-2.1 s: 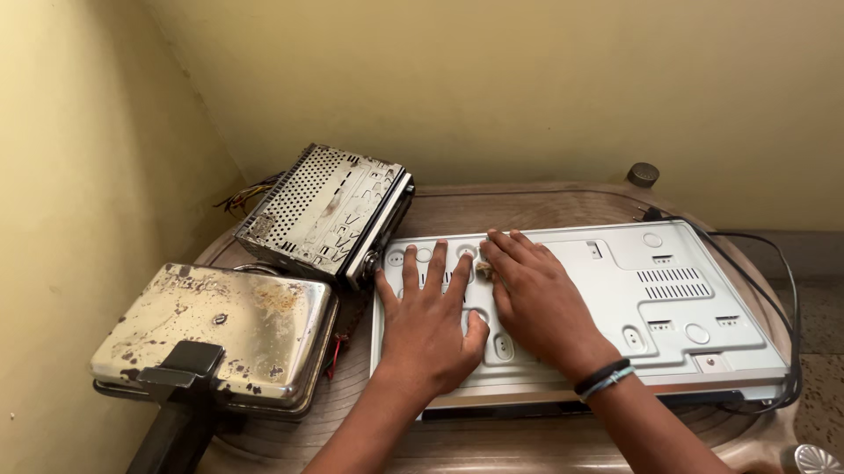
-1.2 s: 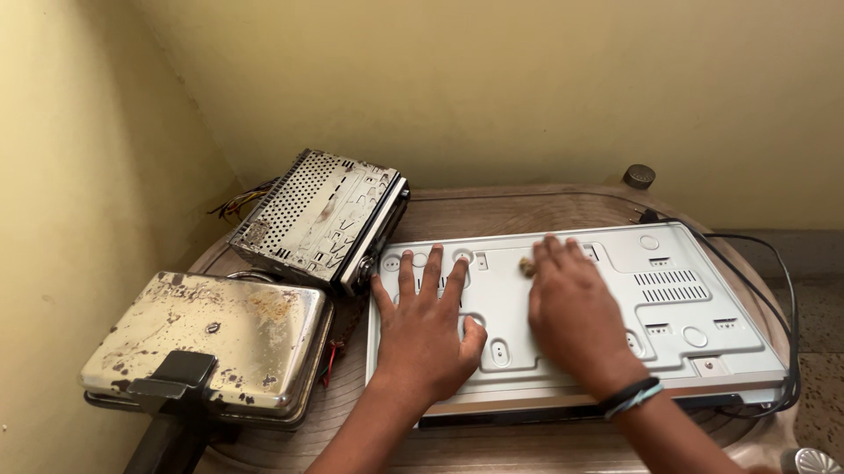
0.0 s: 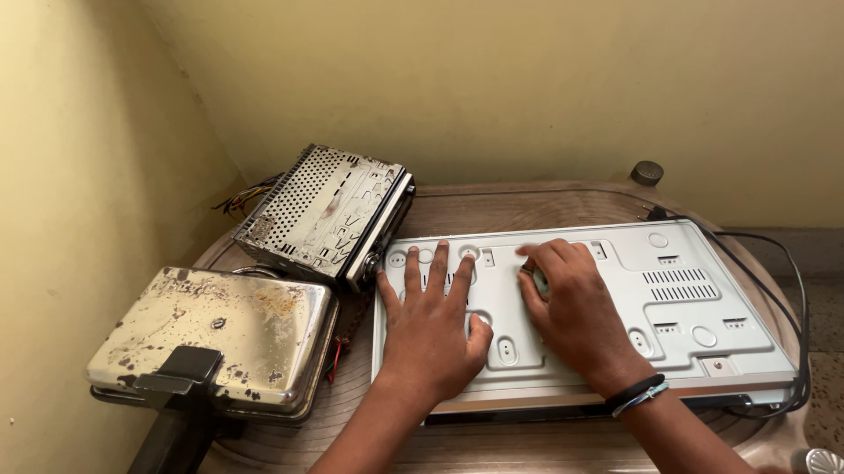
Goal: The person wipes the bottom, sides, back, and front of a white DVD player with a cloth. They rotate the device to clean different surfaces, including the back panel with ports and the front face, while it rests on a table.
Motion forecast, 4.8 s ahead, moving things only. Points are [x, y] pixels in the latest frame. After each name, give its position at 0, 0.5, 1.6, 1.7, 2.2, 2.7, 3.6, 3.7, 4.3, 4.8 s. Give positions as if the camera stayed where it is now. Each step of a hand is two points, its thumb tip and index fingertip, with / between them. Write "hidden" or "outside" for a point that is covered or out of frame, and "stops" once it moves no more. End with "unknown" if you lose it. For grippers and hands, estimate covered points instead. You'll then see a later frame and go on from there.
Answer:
small crumpled cloth: [537, 278] [537, 301] [537, 299] [580, 269] [537, 289] [503, 296] [562, 264] [521, 287] [557, 280] [555, 265]
right hand: [519, 277]/[521, 258] [508, 309]/[525, 288] [517, 294]/[511, 283] [560, 261]/[554, 249] [526, 285]/[518, 275] [509, 313]/[496, 287] [566, 278]/[563, 246] [522, 312]/[522, 269] [536, 303]/[544, 258] [563, 285]/[554, 251]

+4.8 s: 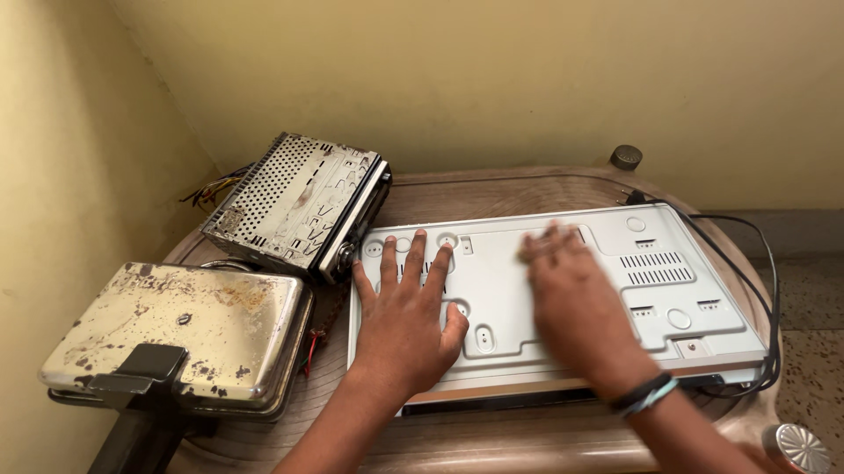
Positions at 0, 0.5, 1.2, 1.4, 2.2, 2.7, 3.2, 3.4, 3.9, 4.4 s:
small crumpled cloth: [530, 252] [528, 232] [472, 252] [488, 245] [531, 254] [534, 244] [517, 269] [544, 253] [512, 259] [477, 285]
right hand: [538, 271]/[529, 238] [539, 243]/[530, 219] [492, 266]/[477, 239] [508, 259]/[489, 244] [522, 253]/[518, 246] [521, 247]/[515, 216] [498, 266]/[492, 253] [523, 248]/[521, 235] [500, 268]/[491, 254] [477, 295]/[464, 278]

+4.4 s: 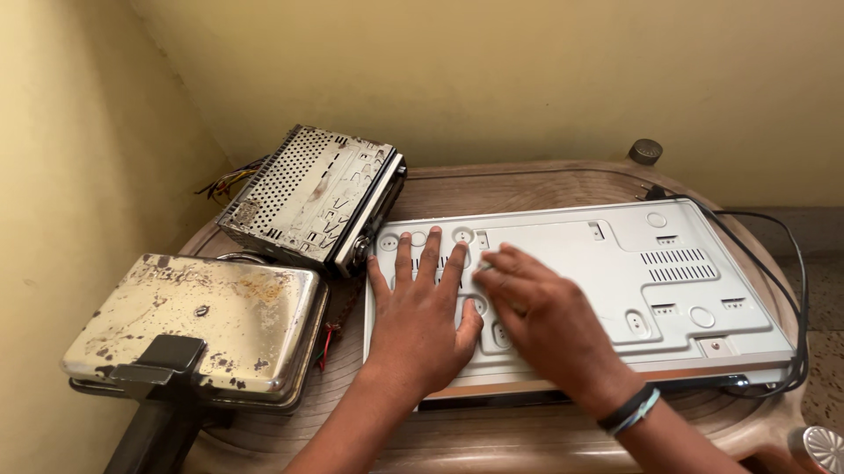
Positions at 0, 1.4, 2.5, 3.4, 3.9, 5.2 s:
small crumpled cloth: [493, 283] [553, 249] [525, 238] [549, 240] [535, 262] [565, 236]
right hand: [493, 293]/[480, 276] [544, 254]/[545, 225] [527, 243]/[522, 214] [548, 247]/[540, 220] [539, 272]/[533, 236] [572, 250]/[571, 223]

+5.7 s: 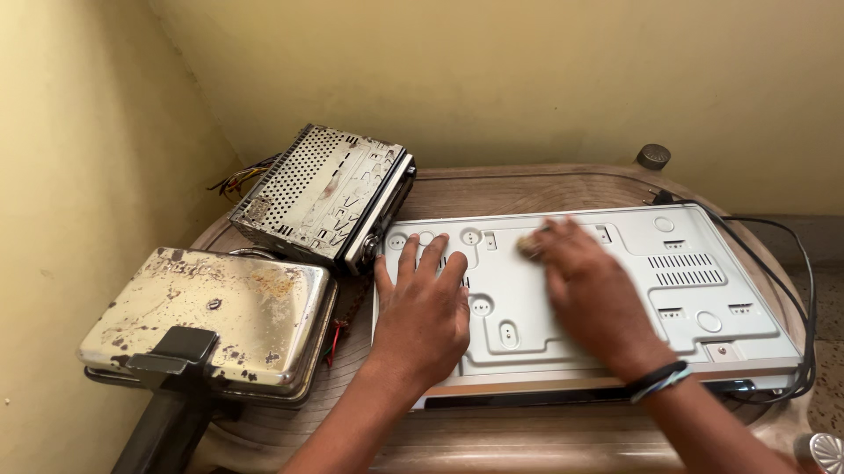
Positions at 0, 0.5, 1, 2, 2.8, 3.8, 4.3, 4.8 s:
small crumpled cloth: [531, 246] [492, 280] [517, 274] [568, 248] [531, 273] [559, 246] [566, 241] [543, 254]
left hand: [461, 296]/[457, 270] [466, 306]/[451, 262] [495, 336]/[455, 255] [488, 330]/[452, 258] [499, 333]/[453, 261] [470, 304]/[457, 259] [479, 305]/[457, 255] [488, 307]/[470, 264]
right hand: [552, 260]/[533, 240] [501, 290]/[491, 272] [514, 281]/[509, 262] [557, 248]/[553, 231] [520, 279]/[525, 263] [563, 256]/[556, 229] [567, 254]/[559, 228] [554, 266]/[540, 244]

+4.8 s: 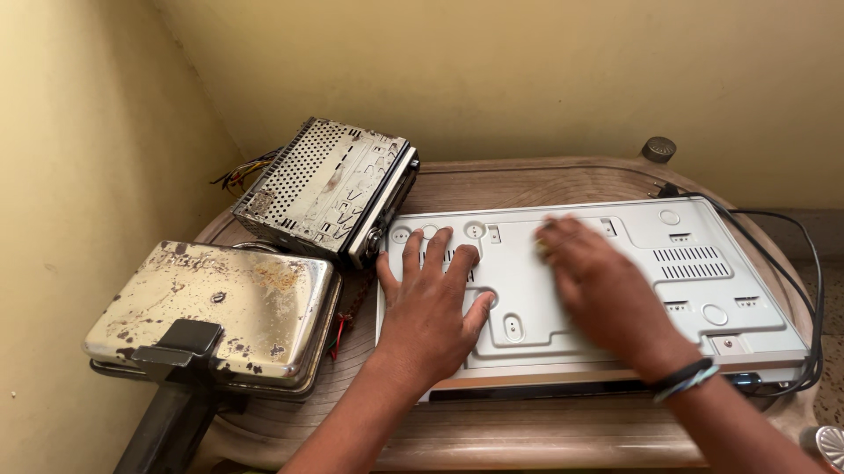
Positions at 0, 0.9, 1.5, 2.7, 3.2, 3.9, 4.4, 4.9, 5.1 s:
white DVD player: [576, 296] [576, 296] [576, 296] [576, 296] [596, 321] [604, 324] [610, 328] stops
small crumpled cloth: [545, 248] [655, 232] [663, 209] [510, 232] [505, 242] [419, 271] [396, 293] [391, 278] [400, 300]
left hand: [488, 300]/[471, 258] [479, 300]/[466, 252] [461, 298]/[425, 244] [441, 317]/[383, 272] [427, 320]/[381, 300] [410, 323]/[359, 298] [405, 327]/[371, 311] stops
right hand: [555, 260]/[541, 237] [662, 246]/[660, 222] [673, 220]/[677, 196] [512, 235]/[508, 216] [509, 245]/[506, 228] [430, 276]/[427, 248] [408, 291]/[394, 270] [396, 306]/[389, 295] [391, 284]/[388, 267]

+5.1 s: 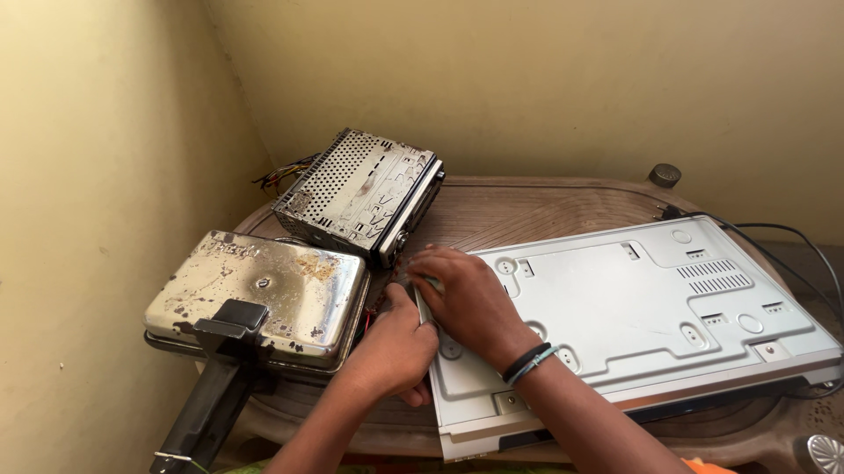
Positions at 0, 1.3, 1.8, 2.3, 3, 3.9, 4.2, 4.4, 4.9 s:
white DVD player: [615, 327] [612, 326] [614, 327] [614, 326] [611, 322] [604, 313] stops
small crumpled cloth: [421, 298] [448, 274] [559, 242] [543, 254] [510, 271] hidden hidden hidden hidden
left hand: [425, 327]/[389, 304] [442, 309]/[414, 303] [443, 310]/[414, 302] [442, 306]/[417, 300] [424, 301]/[413, 279] [417, 300]/[424, 263] [448, 268]/[426, 259] [454, 263]/[426, 257] [457, 267]/[425, 260]
right hand: [413, 282]/[410, 267] [456, 283]/[452, 264] [554, 248]/[558, 242] [545, 264]/[544, 244] [514, 286]/[509, 267] [440, 358]/[427, 337] [430, 386]/[414, 366] [439, 374]/[425, 354] [430, 402]/[418, 386]

